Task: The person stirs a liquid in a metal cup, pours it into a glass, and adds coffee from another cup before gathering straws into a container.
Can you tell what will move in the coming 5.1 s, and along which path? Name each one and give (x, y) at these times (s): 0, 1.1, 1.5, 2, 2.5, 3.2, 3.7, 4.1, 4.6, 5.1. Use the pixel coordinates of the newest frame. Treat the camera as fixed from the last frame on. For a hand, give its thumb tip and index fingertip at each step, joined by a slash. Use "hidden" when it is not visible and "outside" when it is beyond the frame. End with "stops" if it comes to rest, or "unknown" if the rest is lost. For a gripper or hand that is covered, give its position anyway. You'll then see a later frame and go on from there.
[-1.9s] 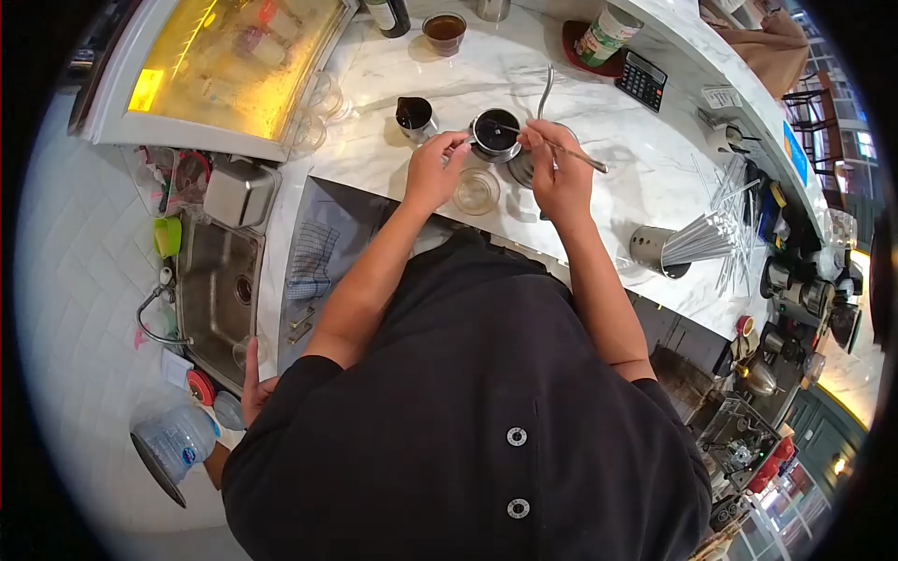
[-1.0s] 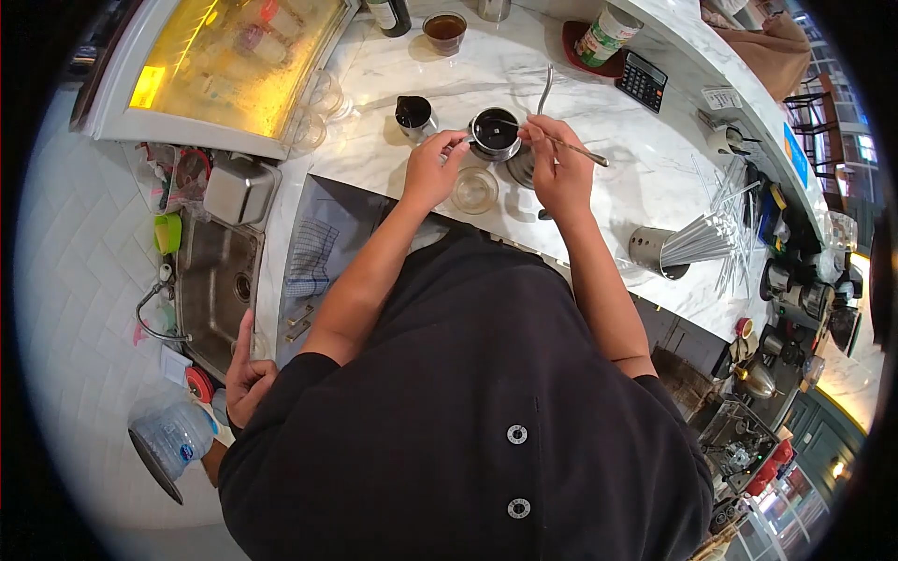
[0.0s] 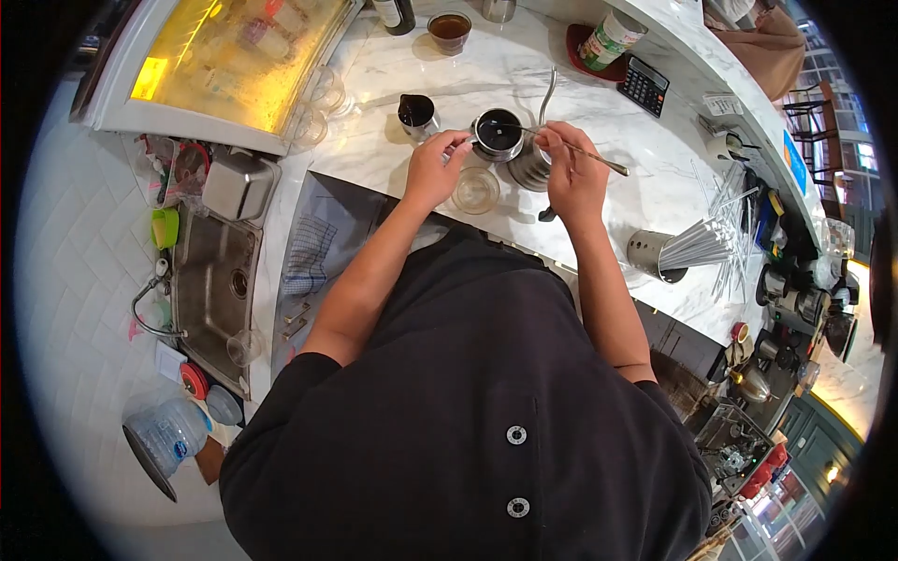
long metal bar spoon: (564, 143) (550, 136) (551, 141) (551, 142) (551, 147) (536, 150) (533, 145) (534, 150) (532, 146) (538, 162)
left hand: (468, 146)/(468, 137) (476, 140)/(469, 154) (476, 140)/(468, 153) (474, 140)/(466, 154) (475, 138)/(469, 150) (478, 141)/(476, 157) (478, 142)/(474, 158) (479, 141)/(476, 157) (479, 142)/(475, 158) (475, 139)/(478, 145)
right hand: (548, 138)/(547, 127) (534, 130)/(532, 119) (532, 135)/(530, 125) (537, 136)/(534, 126) (535, 143)/(534, 130) (522, 144)/(523, 134) (516, 134)/(517, 124) (519, 141)/(520, 130) (518, 136)/(519, 126) (527, 153)/(526, 140)

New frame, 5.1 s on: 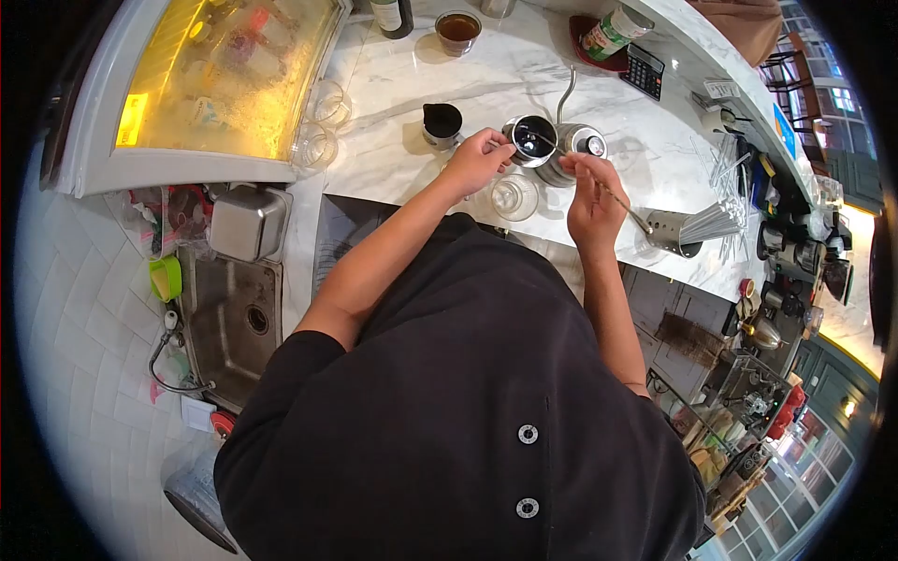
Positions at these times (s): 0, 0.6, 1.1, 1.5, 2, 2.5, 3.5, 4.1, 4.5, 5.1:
long metal bar spoon: (592, 174) (615, 192) (625, 182) (631, 192) (645, 192) (591, 110) (618, 179) (578, 197) (570, 198) (605, 203)
left hand: (511, 147)/(511, 151) (465, 190)/(467, 175) (474, 215)/(477, 201) (479, 194)/(476, 178) (471, 200)/(467, 186) (408, 190)/(402, 181) (448, 179)/(446, 170) (450, 199)/(449, 188) (465, 197)/(462, 184) (510, 139)/(503, 141)
right hand: (581, 166)/(579, 153) (618, 185)/(622, 170) (631, 184)/(637, 169) (624, 187)/(632, 170) (645, 187)/(653, 172) (584, 101)/(587, 82) (632, 172)/(639, 154) (580, 191)/(580, 174) (571, 193)/(572, 176) (613, 197)/(615, 180)

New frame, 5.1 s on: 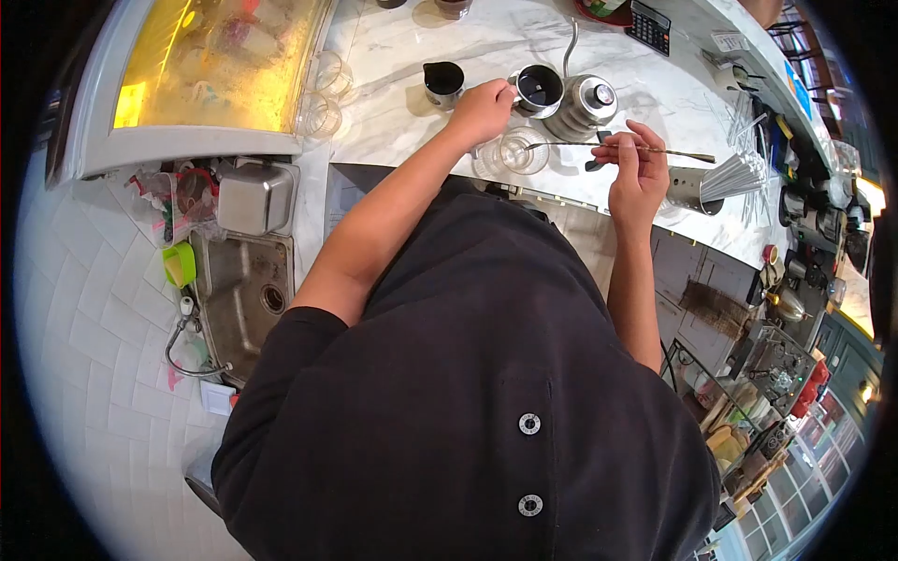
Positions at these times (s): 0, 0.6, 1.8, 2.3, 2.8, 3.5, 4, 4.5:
long metal bar spoon: (617, 146) (624, 140) (574, 59) (492, 23) (486, 27) (485, 59) (487, 73) (510, 47)
metal coffee filter cup with handle: (537, 90) (527, 72) (442, 68) (441, 73) (439, 73) (428, 81) stops
left hand: (514, 91)/(508, 95) (496, 76)/(494, 87) (415, 78)/(416, 89) (412, 80)/(417, 90) (419, 88)/(415, 96) (407, 97)/(403, 102) (399, 98)/(397, 103) (384, 91)/(378, 82)
right hand: (625, 138)/(625, 122) (633, 133)/(634, 115) (590, 47)/(591, 31) (485, 14)/outside (475, 20)/(472, 6) (468, 55)/(465, 40) (470, 67)/(465, 51) (501, 39)/(498, 26)

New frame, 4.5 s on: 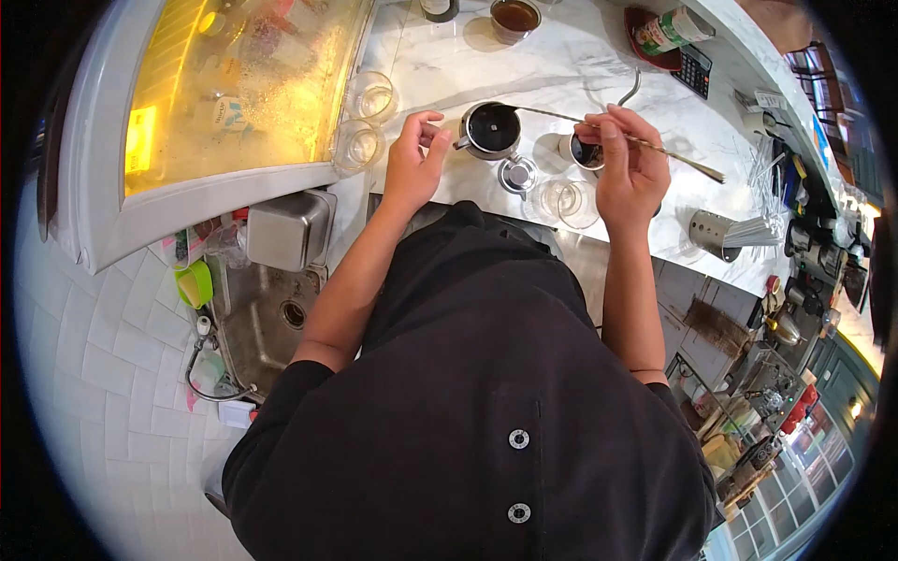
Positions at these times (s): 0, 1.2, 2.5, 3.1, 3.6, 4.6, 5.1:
long metal bar spoon: (609, 130) (632, 204) stops
white paper cup with coffee grounds: (584, 149) (584, 149) (576, 137) (561, 170) (546, 171) (543, 125) (537, 122)
left hand: (448, 134)/(439, 120) (529, 204)/(521, 189) (594, 167)/(611, 125) (588, 214)/(594, 140) (553, 221)/(556, 136) (463, 156)/(454, 144) (463, 156)/(452, 145)
right hand: (606, 125)/(603, 107) (644, 204)/(642, 191) (698, 235)/(708, 211) (623, 209)/(644, 160) (551, 205)/(558, 145) (552, 157)/(555, 108) (549, 155)/(542, 104)

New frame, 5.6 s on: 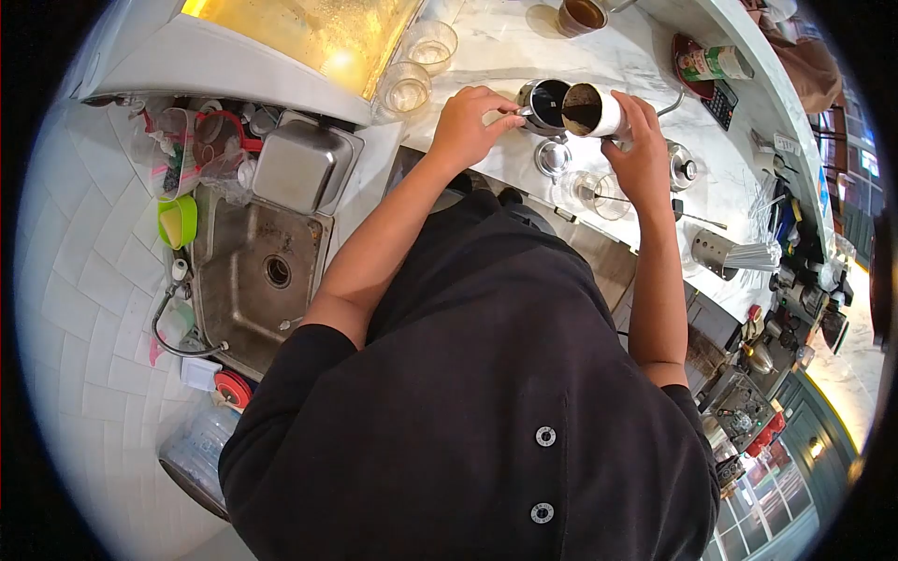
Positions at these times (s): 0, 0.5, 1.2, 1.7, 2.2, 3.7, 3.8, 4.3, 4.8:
white paper cup with coffee grounds: (592, 111) (593, 110) (603, 105) (603, 107) (601, 109) (605, 158) (597, 164) (517, 165) (474, 140)
left hand: (522, 124)/(513, 111) (522, 124)/(513, 111) (515, 122)/(511, 111) (518, 122)/(512, 111) (518, 122)/(511, 111) (483, 133)/(477, 109) (471, 143)/(465, 119) (420, 179)/(413, 159) (407, 199)/(400, 182)
right hand: (607, 142)/(614, 94) (610, 142)/(615, 92) (626, 139)/(627, 83) (628, 140)/(623, 81) (621, 140)/(614, 86) (578, 173)/(606, 136) (566, 182)/(594, 143) (507, 195)/(523, 145) (464, 165)/(490, 125)

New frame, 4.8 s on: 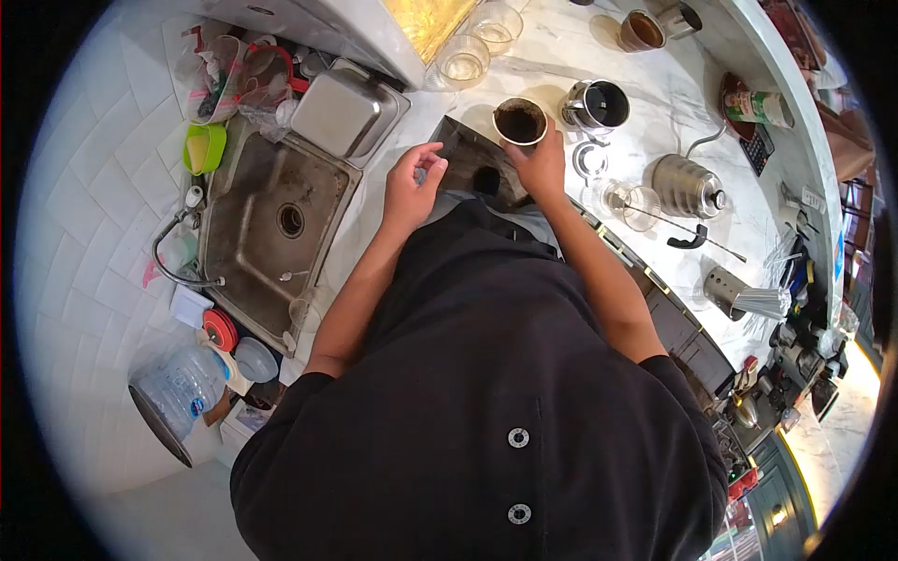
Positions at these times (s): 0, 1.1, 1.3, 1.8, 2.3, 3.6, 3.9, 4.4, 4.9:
long metal bar spoon: (679, 227) (679, 227) (679, 227) (697, 243) (708, 165) (679, 146) (678, 157) (675, 148) (681, 142)
left hand: (443, 164)/(440, 147) (577, 223)/(577, 209) (590, 224)/(591, 207) (575, 164)/(576, 144) (582, 114)/(581, 90) (582, 107)/(570, 99) (582, 108)/(571, 101) (583, 106)/(570, 102) (584, 109)/(570, 108)
right hand: (505, 146)/(538, 113) (666, 233)/(667, 229) (683, 220)/(679, 210) (703, 235)/(686, 233) (710, 159)/(693, 155) (669, 136)/(666, 128) (675, 143)/(666, 136) (667, 134)/(662, 129) (673, 133)/(669, 127)

